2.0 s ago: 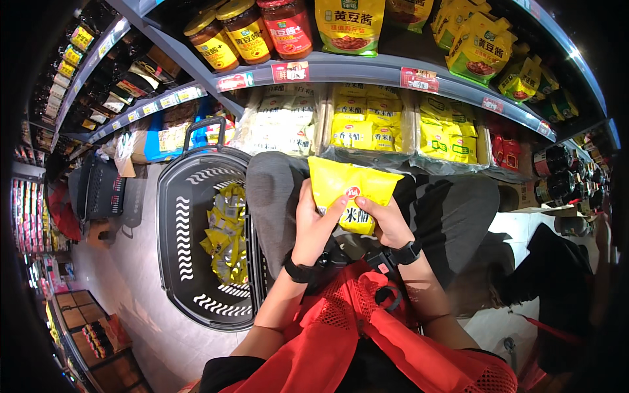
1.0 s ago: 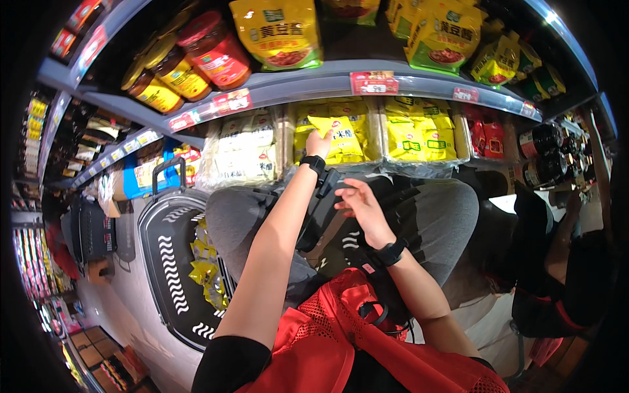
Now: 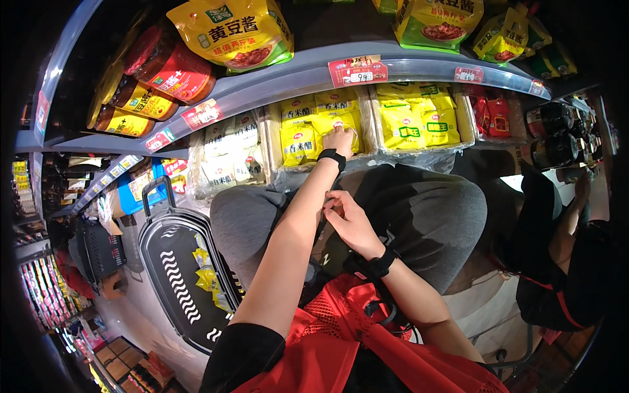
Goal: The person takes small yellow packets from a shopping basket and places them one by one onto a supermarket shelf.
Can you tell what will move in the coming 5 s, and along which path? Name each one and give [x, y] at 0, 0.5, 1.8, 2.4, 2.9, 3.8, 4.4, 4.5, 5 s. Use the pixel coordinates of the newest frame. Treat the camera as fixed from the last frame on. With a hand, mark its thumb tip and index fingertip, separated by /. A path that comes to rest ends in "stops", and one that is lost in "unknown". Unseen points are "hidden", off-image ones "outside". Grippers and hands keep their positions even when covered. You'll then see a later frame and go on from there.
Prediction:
yellow rice vinegar packet: hidden hidden hidden hidden hidden [212, 269] [251, 309] [274, 314] [327, 304]
left hand: [348, 151]/[347, 136] [356, 137]/[353, 139] [360, 140]/[361, 130] [208, 181]/[211, 154] [226, 282]/[217, 281] [211, 275]/[218, 281] [240, 306]/[218, 310] [271, 305]/[244, 307] [328, 311]/[315, 293]
right hand: [326, 211]/[327, 196] [331, 208]/[340, 186] [323, 220]/[330, 205] [293, 225]/[292, 212] [293, 210]/[290, 204] [298, 208]/[295, 200] [279, 295]/[263, 252] [285, 324]/[265, 281] [334, 317]/[337, 296]

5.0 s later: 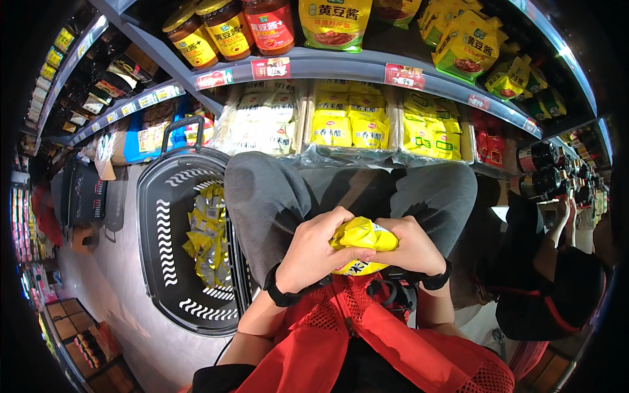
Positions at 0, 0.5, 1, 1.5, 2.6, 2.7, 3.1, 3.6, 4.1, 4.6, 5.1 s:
yellow rice vinegar packet: [362, 244] [362, 244] [380, 208] [353, 179] hidden hidden hidden hidden hidden hidden hidden
left hand: [362, 251]/[354, 228] [363, 228]/[358, 224] [348, 209]/[359, 197] [343, 176]/[337, 159] [367, 205]/[357, 196] [368, 205]/[357, 196] [368, 208]/[356, 199] [347, 191]/[345, 187] [211, 218]/[208, 221] [247, 241]/[244, 245] [195, 224]/[197, 232]
right hand: [367, 258]/[370, 239] [365, 256]/[367, 240] [397, 212]/[392, 199] [368, 178]/[358, 169] [343, 86]/[347, 81] [343, 88]/[346, 81] [336, 95]/[339, 89] [350, 102]/[353, 95] [343, 169]/[338, 168] [345, 185]/[339, 185] [334, 177]/[328, 178]

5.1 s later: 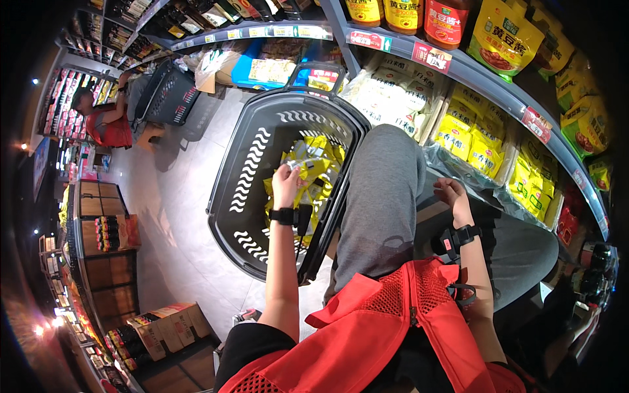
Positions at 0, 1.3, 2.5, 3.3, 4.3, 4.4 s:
yellow rice vinegar packet: [309, 167] [434, 199] [426, 191] [420, 190] [435, 194] [440, 195]
left hand: [297, 166]/[295, 174] [410, 253]/[415, 246] [418, 200]/[413, 188] [399, 179]/[404, 180] [393, 165]/[436, 167] [389, 167]/[446, 169]
right hand: [445, 183]/[438, 181] [454, 203]/[416, 175] [439, 192]/[435, 170] [436, 189]/[427, 171] [466, 188]/[451, 176] [468, 188]/[451, 179]

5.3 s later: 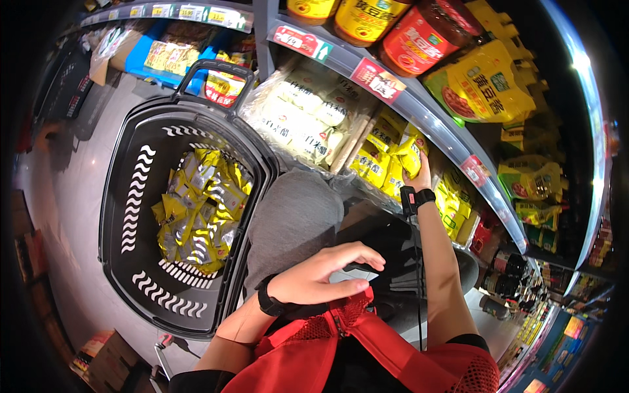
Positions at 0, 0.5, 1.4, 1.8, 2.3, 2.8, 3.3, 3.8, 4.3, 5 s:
yellow rice vinegar packet: [410, 152] [380, 147] hidden hidden hidden hidden hidden hidden hidden hidden
yellow rice vinegar packet: hidden hidden hidden hidden hidden hidden [174, 232] [212, 251] [403, 273] [375, 247]
left hand: [367, 285]/[380, 265] [367, 287]/[381, 265] [372, 281]/[382, 265] [336, 265]/[351, 258] [195, 231]/[181, 220] [184, 226]/[175, 223] [169, 235]/[165, 230] [174, 279]/[183, 258] [379, 292]/[386, 270] [371, 249]/[375, 242]
right hand: [421, 153]/[415, 151] [373, 147]/[383, 137] [364, 147]/[371, 131] [391, 181]/[389, 171] [344, 232]/[337, 228] [344, 235]/[339, 231] [342, 234]/[338, 230] [381, 235]/[362, 226] [420, 272]/[412, 251] [388, 241]/[376, 229]

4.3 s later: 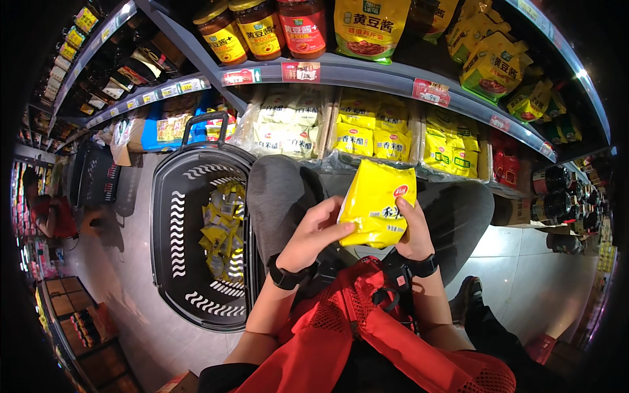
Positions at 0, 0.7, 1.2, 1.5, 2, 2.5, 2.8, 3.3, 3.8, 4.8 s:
yellow rice vinegar packet: [378, 204] [361, 199] [401, 112] hidden hidden hidden hidden hidden hidden hidden
left hand: [352, 225]/[357, 206] [344, 196]/[357, 194] [367, 214]/[363, 197] [369, 210]/[361, 196] [377, 222]/[370, 208] [377, 223]/[371, 210] [377, 219]/[375, 209] [284, 214]/[293, 211] [215, 228]/[206, 223] [255, 264]/[238, 256]
right hand: [398, 199]/[387, 185] [375, 191]/[366, 187] [415, 103]/[410, 105] [400, 96]/[402, 96] [391, 106]/[393, 100] [391, 101]/[392, 95] [378, 126]/[373, 112] [386, 193]/[377, 183] [396, 194]/[390, 191] [383, 203]/[380, 195]

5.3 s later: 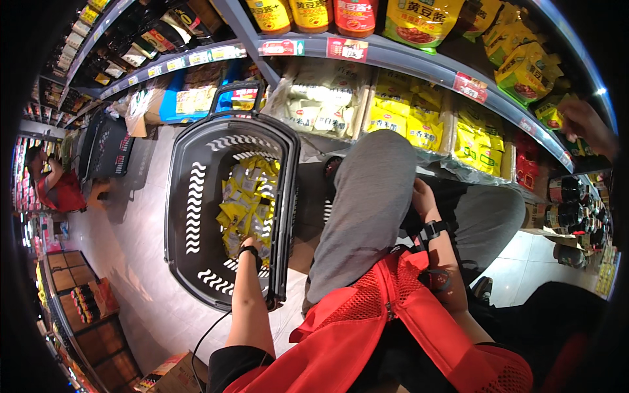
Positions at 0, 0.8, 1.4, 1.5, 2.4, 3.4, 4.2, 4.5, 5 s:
yellow rice vinegar packet: hidden hidden hidden hidden [288, 205] [363, 223] stops
left hand: [259, 244]/[255, 240] [259, 239]/[258, 237] [263, 239]/[257, 237] [265, 240]/[257, 238] [247, 199]/[264, 189] [365, 246]/[361, 220] [350, 231]/[351, 221] [348, 227]/[353, 219] [363, 239]/[361, 224]
right hand: [406, 186]/[403, 182] [394, 195]/[389, 191] [395, 197]/[392, 193] [395, 197]/[392, 192] [359, 222]/[351, 184] [369, 242]/[381, 207] [368, 238]/[375, 205] stops

